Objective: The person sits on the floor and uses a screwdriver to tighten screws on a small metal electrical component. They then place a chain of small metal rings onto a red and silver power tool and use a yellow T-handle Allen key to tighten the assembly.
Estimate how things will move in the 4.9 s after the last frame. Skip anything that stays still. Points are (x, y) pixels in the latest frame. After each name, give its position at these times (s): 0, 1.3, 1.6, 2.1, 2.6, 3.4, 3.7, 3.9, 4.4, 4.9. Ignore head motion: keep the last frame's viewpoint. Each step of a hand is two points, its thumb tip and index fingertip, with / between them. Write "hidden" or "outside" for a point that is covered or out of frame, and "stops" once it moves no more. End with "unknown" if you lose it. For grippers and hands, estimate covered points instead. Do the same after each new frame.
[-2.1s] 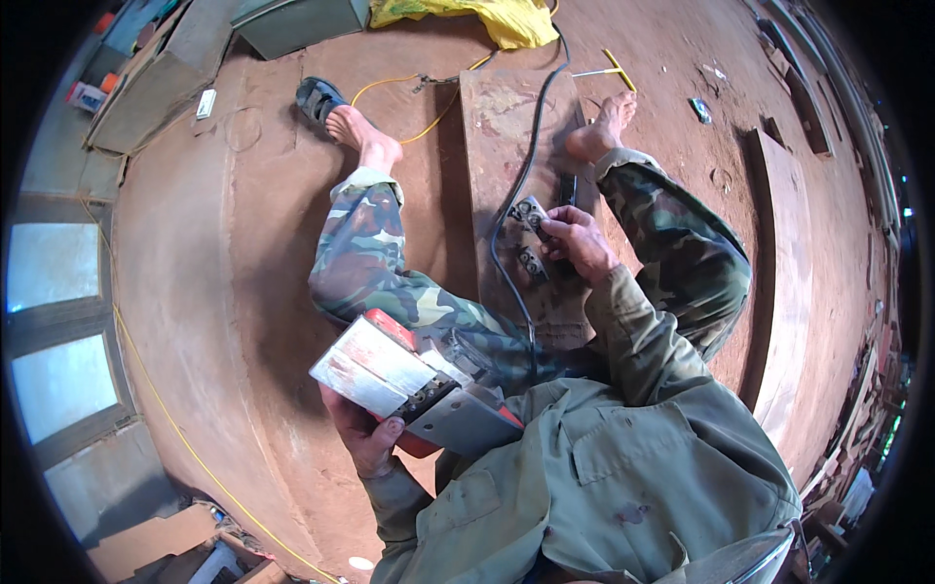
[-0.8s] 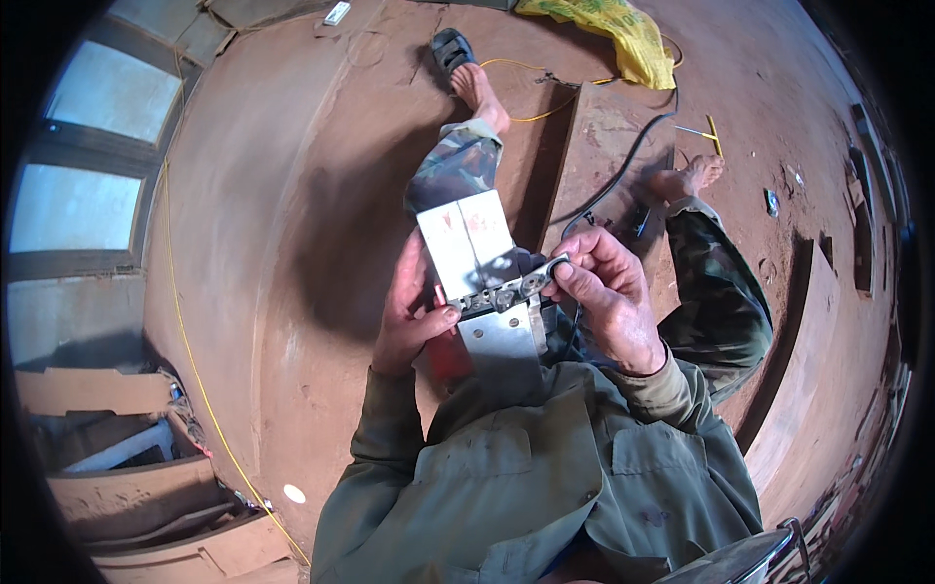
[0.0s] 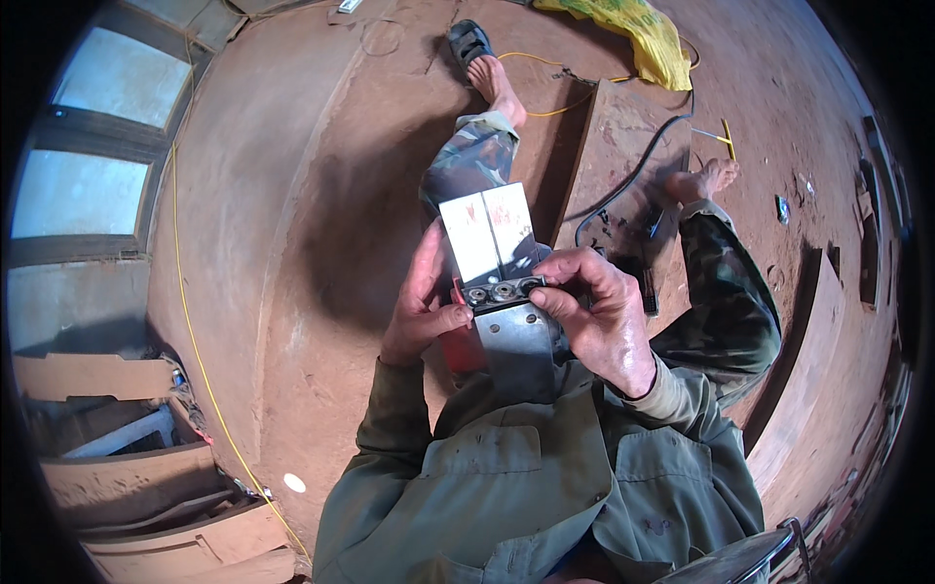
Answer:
three-hole metal blade clamp plate: (504, 291) (502, 296) (503, 293) (499, 293) (485, 296) (486, 296) (491, 292) stops
small dark bolt: hidden hidden hidden hidden hidden hidden hidden (621, 193) (499, 282) (497, 283)
left hand: (471, 311)/(444, 215) (469, 313)/(443, 216) (473, 307)/(443, 217) (472, 307)/(443, 215) (456, 311)/(428, 218) (455, 311)/(423, 230) unknown
right hand: (536, 294)/(544, 276) (531, 320)/(528, 287) (534, 321)/(527, 281) (531, 324)/(523, 283) (594, 276)/(597, 260) (604, 225)/(613, 219) (618, 217)/(625, 216) (622, 203)/(621, 198) (521, 295)/(516, 277) (530, 303)/(507, 285)

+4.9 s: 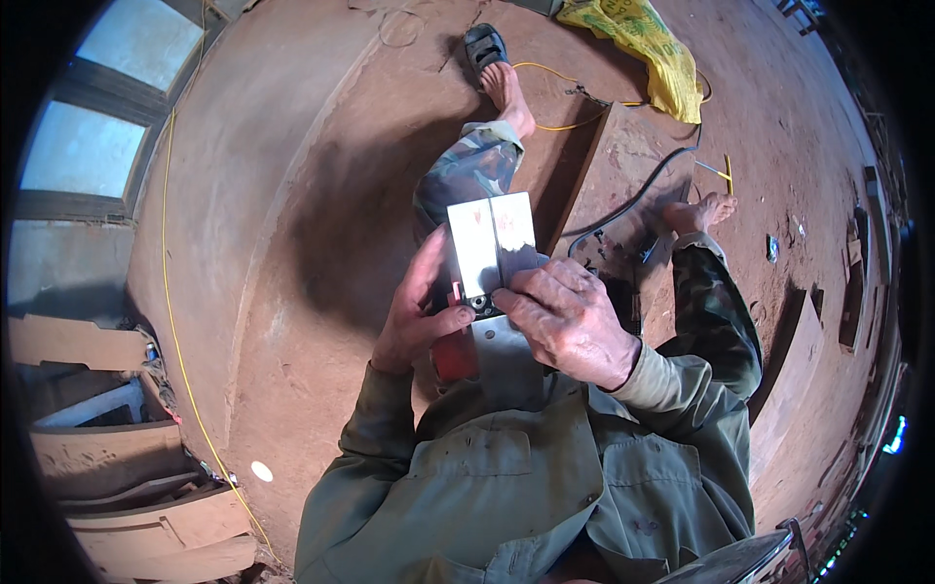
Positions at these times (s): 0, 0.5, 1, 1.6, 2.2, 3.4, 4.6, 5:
red and silver electric planer: (497, 301) (496, 301) (495, 301) (493, 302) (472, 305) (487, 302) stops
small dark bolt: hidden hidden hidden hidden hidden (584, 231) (513, 296) (515, 296)
right hand: (528, 321)/(508, 300) (523, 320)/(505, 294) (512, 316)/(516, 298) (515, 313)/(513, 298) (491, 321)/(507, 303) (596, 248)/(596, 235) (528, 312)/(532, 289) (521, 307)/(536, 289)

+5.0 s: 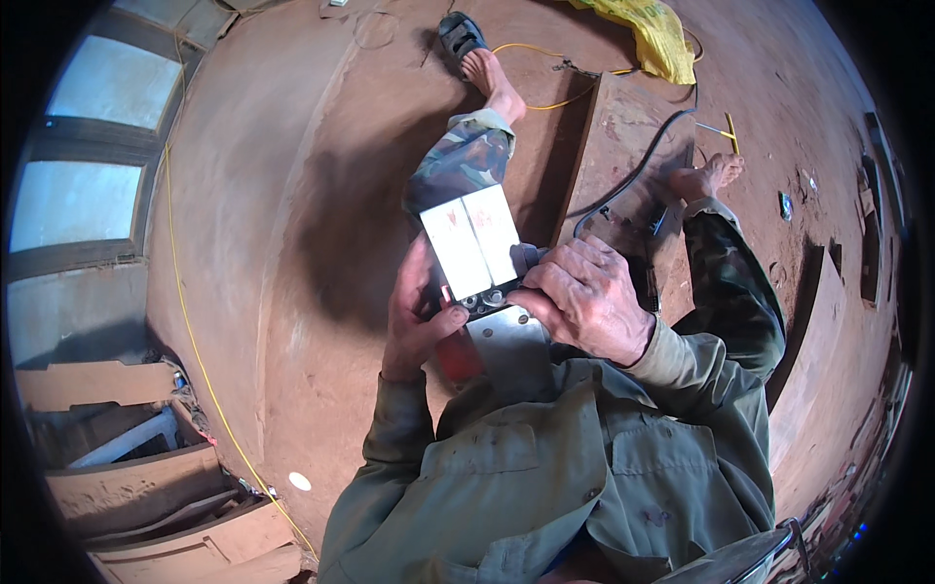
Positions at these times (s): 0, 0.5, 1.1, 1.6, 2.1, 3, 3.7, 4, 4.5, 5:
small dark bolt: hidden hidden hidden hidden hidden (615, 187) (474, 304) (483, 304) hidden hidden
left hand: (461, 314)/(433, 224) (460, 314)/(431, 224) (453, 317)/(415, 225) (454, 319)/(416, 229) (455, 319)/(423, 233) (467, 304)/(435, 227) (471, 317)/(445, 221) (482, 313)/(452, 221) stops
right hand: (523, 302)/(536, 282) (523, 309)/(529, 282) (637, 205)/(638, 203) (622, 226)/(626, 219) (624, 224)/(624, 219) (620, 185)/(616, 182) (504, 304)/(482, 296) (512, 310)/(493, 298) stops

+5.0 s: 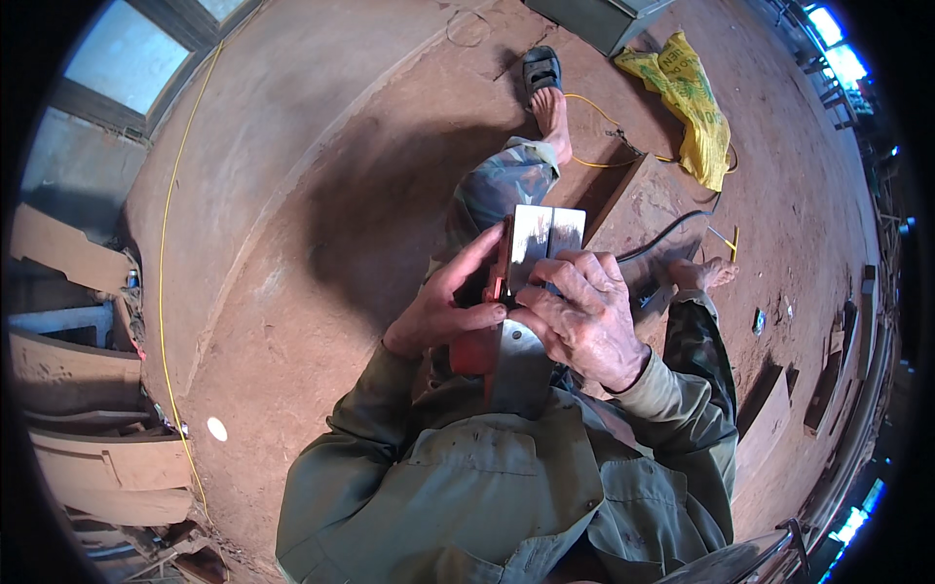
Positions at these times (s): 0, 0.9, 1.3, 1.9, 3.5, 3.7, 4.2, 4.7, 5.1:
red and silver electric planer: (526, 307) (527, 308) (526, 306) (519, 306) (505, 311) (505, 312) (547, 313) (593, 301) (605, 278)
three-hole metal blade clamp plate: hidden hidden hidden hidden (508, 313) (513, 312) (567, 318) (593, 298) (605, 279)
small dark bolt: hidden hidden hidden hidden (506, 312) (513, 310) (567, 318) (593, 298) hidden
small dark bolt: hidden hidden hidden hidden (529, 313) (535, 311) (585, 323) (601, 307) hidden
small dark bolt: hidden (510, 304) (505, 301) (499, 296) (484, 310) (488, 310) (548, 312) (584, 287) hidden
left hand: (506, 318)/(501, 222) (500, 310)/(503, 222) (497, 309)/(501, 223) (488, 308)/(487, 219) (472, 308)/(464, 214) (473, 252)/(480, 199) (581, 240)/(582, 228) (612, 232)/(611, 226) (609, 222)/(587, 214)
right hand: (531, 319)/(525, 299) (526, 325)/(527, 304) (523, 320)/(520, 300) (517, 326)/(511, 298) (624, 287)/(583, 278) (595, 309)/(538, 297) (622, 325)/(567, 313) (716, 269)/(712, 270) (699, 225)/(698, 237)

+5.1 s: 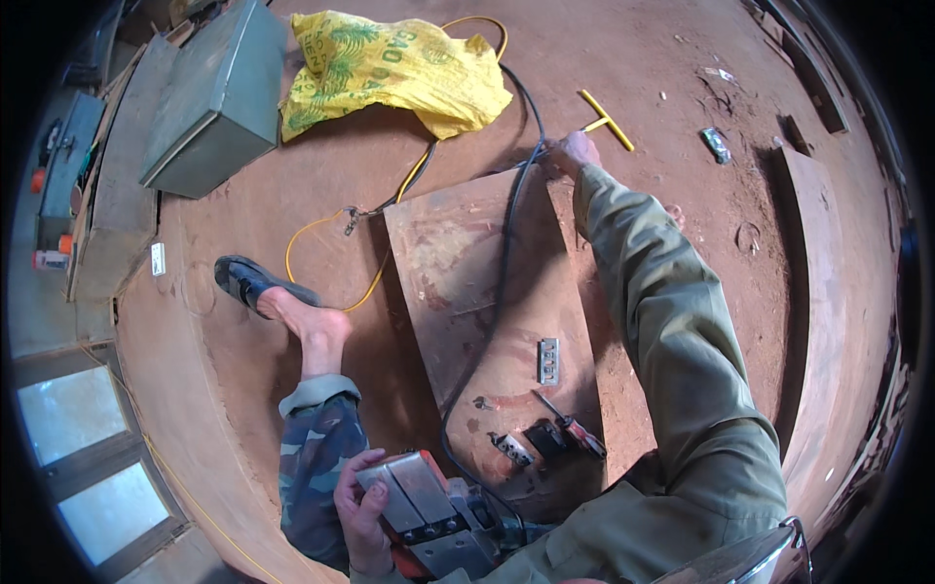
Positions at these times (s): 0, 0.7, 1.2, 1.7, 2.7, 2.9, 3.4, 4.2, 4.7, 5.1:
red and silver electric planer: (432, 529) (449, 543) outside outside outside stops
three-hole metal blade clamp plate: (432, 530) (448, 545) outside outside outside stops
yellow T-handle wrench: (596, 124) (715, 95) hidden outside outside outside outside outside outside outside
left hand: (379, 487)/(376, 454) (405, 501)/(402, 463) outside (339, 582)/(335, 561) outside/(332, 565) outside/(328, 557) outside/(328, 557) outside/(330, 552) outside/(334, 554) outside/(333, 553)
right hand: (545, 145)/(560, 151) (706, 118)/(702, 122) unknown

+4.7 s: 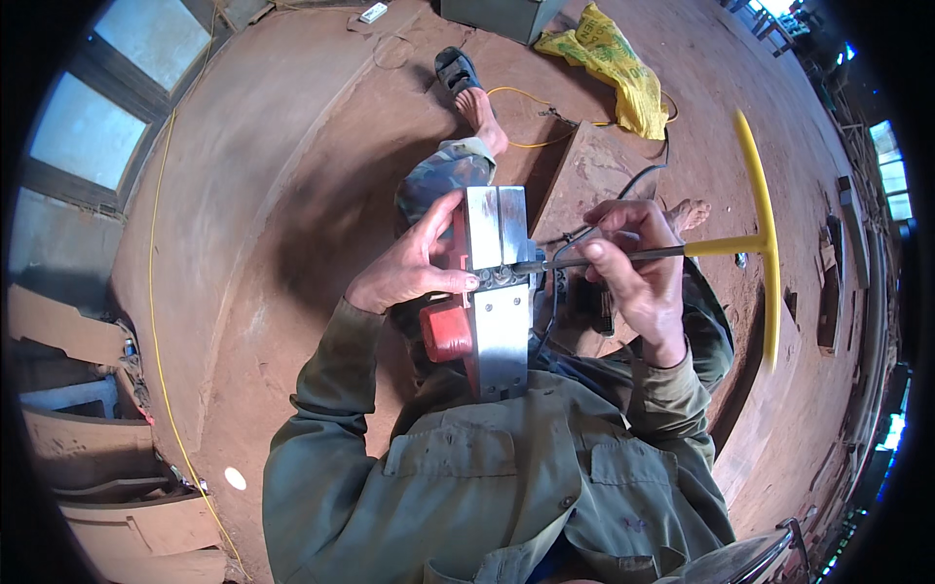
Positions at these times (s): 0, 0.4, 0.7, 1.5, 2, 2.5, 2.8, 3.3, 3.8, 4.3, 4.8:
yellow T-handle wrench: (690, 250) (678, 234) (680, 241) (700, 269) (689, 282) (688, 239) (689, 243) (683, 252) (682, 238) stops
right hand: (589, 246)/(607, 234) (589, 256)/(608, 246) (581, 256)/(600, 230) (614, 275)/(610, 266) (599, 287)/(595, 277) (587, 253)/(596, 230) (618, 260)/(611, 248) (615, 261)/(617, 251) (621, 260)/(614, 240) (604, 248)/(620, 247) (602, 251)/(617, 248)

